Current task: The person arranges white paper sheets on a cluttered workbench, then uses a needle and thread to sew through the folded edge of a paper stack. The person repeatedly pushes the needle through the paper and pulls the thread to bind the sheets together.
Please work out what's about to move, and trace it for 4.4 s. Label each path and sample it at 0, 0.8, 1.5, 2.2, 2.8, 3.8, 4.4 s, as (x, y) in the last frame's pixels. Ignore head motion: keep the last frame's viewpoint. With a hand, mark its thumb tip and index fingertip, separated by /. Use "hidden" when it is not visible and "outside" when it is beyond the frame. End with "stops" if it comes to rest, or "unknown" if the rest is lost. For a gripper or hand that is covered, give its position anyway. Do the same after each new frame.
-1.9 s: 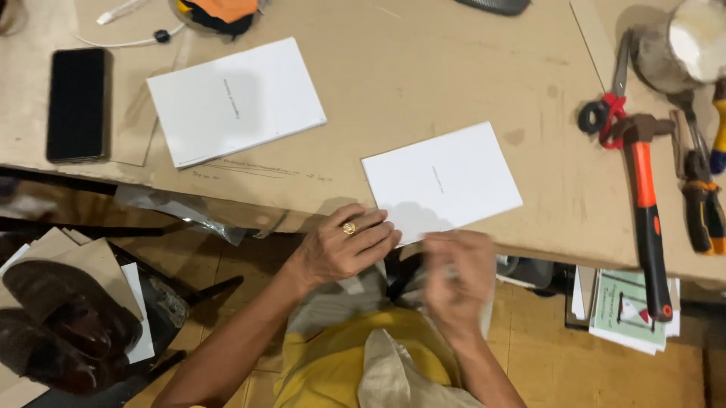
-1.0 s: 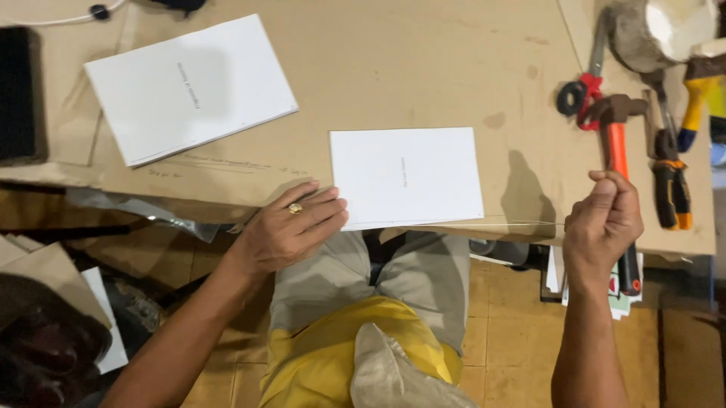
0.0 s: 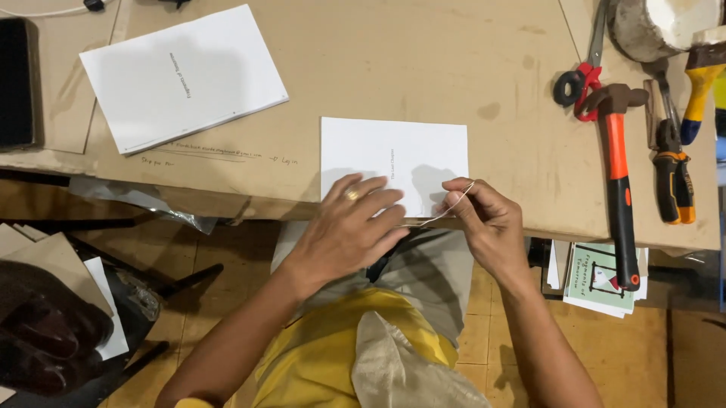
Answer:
sewing needle with white thread: (457, 190) (435, 208) (425, 205) (414, 222) (428, 290) (511, 230) (466, 223)
left hand: (402, 227)/(403, 212) (407, 219)/(401, 208) (399, 216)/(406, 209) (400, 215)/(405, 211) (377, 233)/(399, 205) (403, 223)/(410, 196) (453, 206)/(461, 199)
right hand: (449, 196)/(442, 187) (429, 211)/(427, 214) (421, 210)/(427, 196) (411, 233)/(406, 225) (439, 295)/(429, 284) (506, 243)/(503, 231) (471, 245)/(462, 233)

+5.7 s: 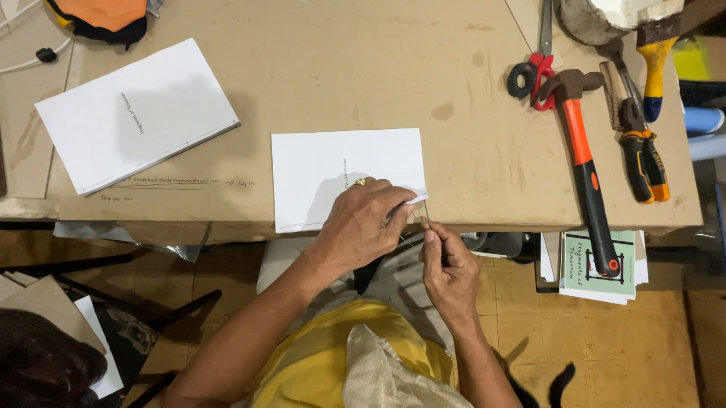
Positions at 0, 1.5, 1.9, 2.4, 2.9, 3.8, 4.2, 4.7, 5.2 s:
sewing needle with white thread: (428, 215) (429, 226) (521, 171) (512, 170) (490, 177) (490, 166) (551, 177) (489, 200) (496, 227)
left hand: (406, 207)/(416, 197) (412, 223)/(412, 225) (408, 228)/(411, 228) (395, 267)/(386, 250) (383, 252)/(384, 246) (344, 262)/(329, 244) (341, 253)/(320, 218) (365, 230)/(369, 225) (355, 235)/(367, 224)
right hand: (431, 233)/(422, 221) (438, 224)/(429, 219) (527, 184)/(515, 174) (513, 193)/(501, 185) (495, 195)/(483, 189) (490, 188)/(481, 185) (550, 190)/(542, 185) (501, 230)/(502, 217) (540, 248)/(522, 233)

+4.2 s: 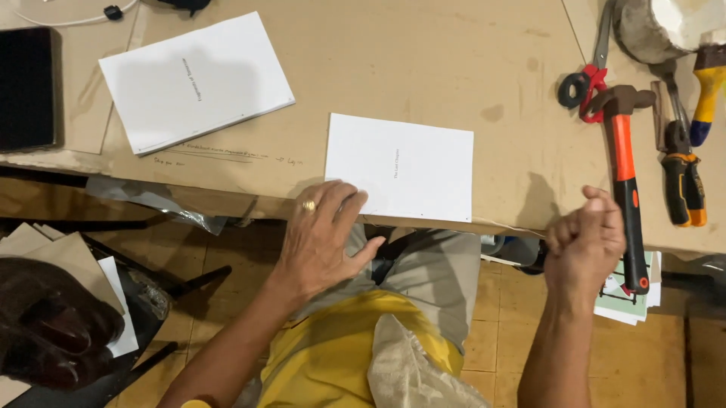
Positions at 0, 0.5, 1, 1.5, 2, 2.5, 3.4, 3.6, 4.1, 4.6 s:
thin white paper booklet with small title: (399, 168) (399, 167) (399, 170) (404, 174) (408, 176) (415, 180) stops
sewing needle with white thread: (599, 187) (536, 203) (539, 231) (548, 240) (470, 233) (452, 222) (470, 209) (447, 225) (447, 225) (430, 225)
left hand: (380, 239)/(366, 202) (409, 219)/(415, 214) (394, 223)/(408, 214) (442, 249)/(443, 239) (427, 221)/(420, 241) (429, 222)/(415, 236) (422, 230)/(411, 243) (427, 224)/(417, 234) (425, 228)/(417, 232) (420, 232)/(416, 234)
right hand: (597, 200)/(588, 194) (546, 234)/(547, 221) (585, 255)/(566, 239) (579, 251)/(563, 240) (494, 225)/(487, 213) (476, 204)/(467, 196) (503, 203)/(495, 195) (471, 215)/(464, 209) (472, 215)/(463, 209) (439, 227)/(430, 227)

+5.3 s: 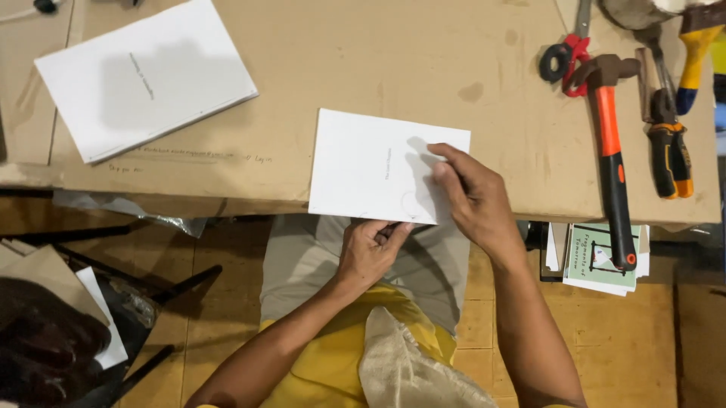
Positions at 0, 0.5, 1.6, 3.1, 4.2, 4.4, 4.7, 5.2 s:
sewing needle with white thread: (401, 238) (396, 252) (478, 250) (359, 230) (478, 207) (501, 202) (508, 190) (519, 202)
left hand: (409, 225)/(407, 225) (395, 257)/(395, 260) (385, 226)/(383, 213) (358, 242)/(371, 248) (369, 240)/(370, 230) (367, 217)/(369, 205) (373, 212)/(371, 206) (369, 214)/(367, 213)
right hand: (441, 167)/(427, 148) (475, 220)/(470, 215) (476, 267)/(469, 258) (406, 226)/(416, 199) (401, 220)/(408, 195) (493, 218)/(479, 203) (503, 202)/(491, 193) (509, 219)/(493, 213)

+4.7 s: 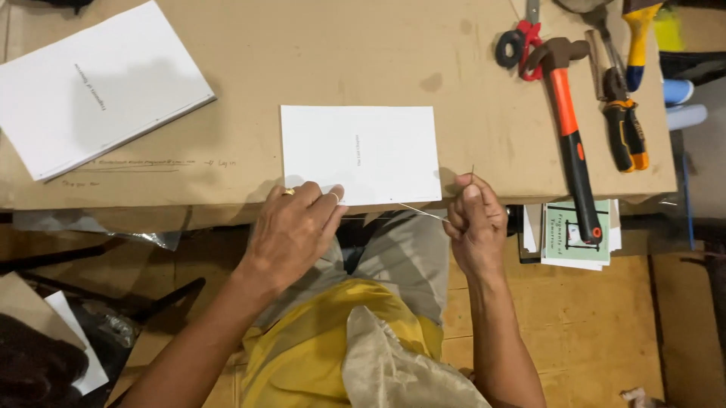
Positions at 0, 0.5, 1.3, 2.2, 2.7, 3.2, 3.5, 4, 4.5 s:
thin white paper booklet with small title: (360, 155) (369, 159) (375, 141) (374, 153) stops
sewing needle with white thread: (472, 176) (483, 187) (359, 192) (359, 208) (361, 210) (362, 210) (363, 207) (364, 201) (366, 195)
left hand: (340, 209)/(338, 203) (336, 211)/(334, 211) (336, 193)/(338, 195) (346, 210)/(341, 210) (349, 218)/(347, 205) (361, 264)/(369, 265) (347, 226)/(356, 217) (348, 205)/(344, 211) (346, 205)/(352, 204)
right hand: (469, 188)/(456, 181) (475, 204)/(460, 200) (376, 218)/(361, 199) (371, 217)/(355, 215) (371, 220)/(356, 219) (370, 222)/(358, 219) (372, 223)/(355, 217) (371, 218)/(351, 211) (373, 216)/(356, 214)

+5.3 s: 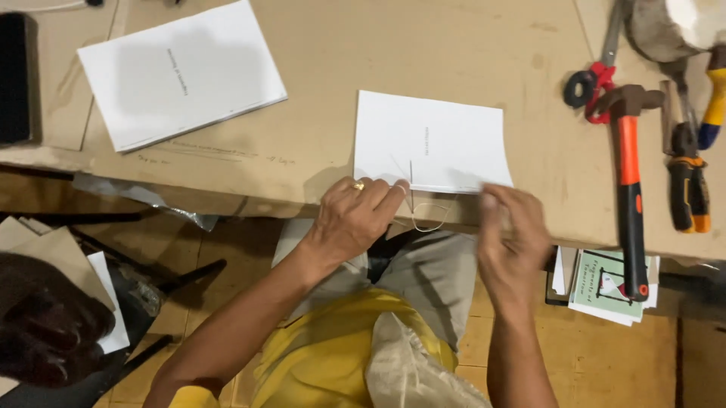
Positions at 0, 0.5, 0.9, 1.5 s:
thin white paper booklet with small title: (431, 144) (429, 150) (429, 166) (430, 165)
sewing needle with white thread: (411, 175) (411, 178) (588, 141) (571, 169)
left hand: (397, 185)/(399, 189) (398, 195)/(393, 206) (394, 207)/(394, 216) (393, 227)/(396, 207)
right hand: (484, 197)/(476, 184) (416, 184)/(413, 188) (646, 118)/(623, 131) (439, 215)/(439, 204)

